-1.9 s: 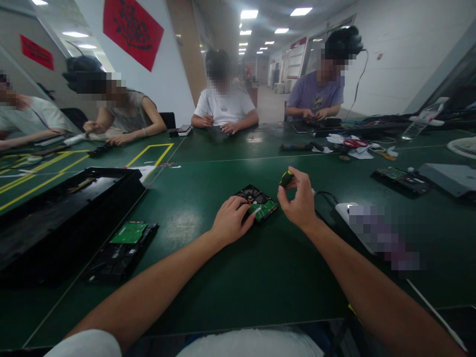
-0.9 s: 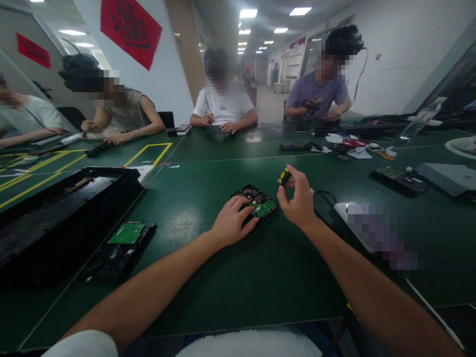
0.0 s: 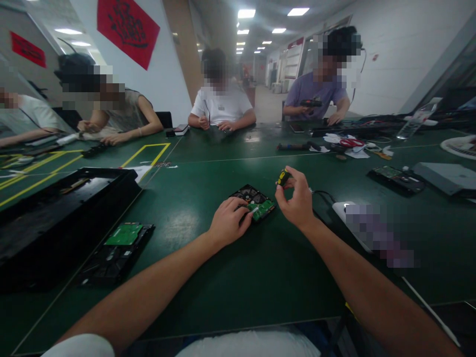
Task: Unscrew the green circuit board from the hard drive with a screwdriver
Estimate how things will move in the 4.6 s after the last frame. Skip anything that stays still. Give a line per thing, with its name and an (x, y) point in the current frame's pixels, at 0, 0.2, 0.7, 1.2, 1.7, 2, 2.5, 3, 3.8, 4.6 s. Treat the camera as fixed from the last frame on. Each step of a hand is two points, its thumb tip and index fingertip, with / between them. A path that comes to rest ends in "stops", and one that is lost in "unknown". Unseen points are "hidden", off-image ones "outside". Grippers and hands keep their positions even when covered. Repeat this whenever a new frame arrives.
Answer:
left hand: (251, 214)/(251, 214) (251, 214)/(250, 213) (253, 217)/(253, 212) (255, 220)/(255, 211) (255, 222)/(258, 212) (256, 223)/(260, 213) (254, 217)/(253, 216) (253, 217)/(253, 214) (255, 220)/(257, 212) (252, 215)/(249, 215)

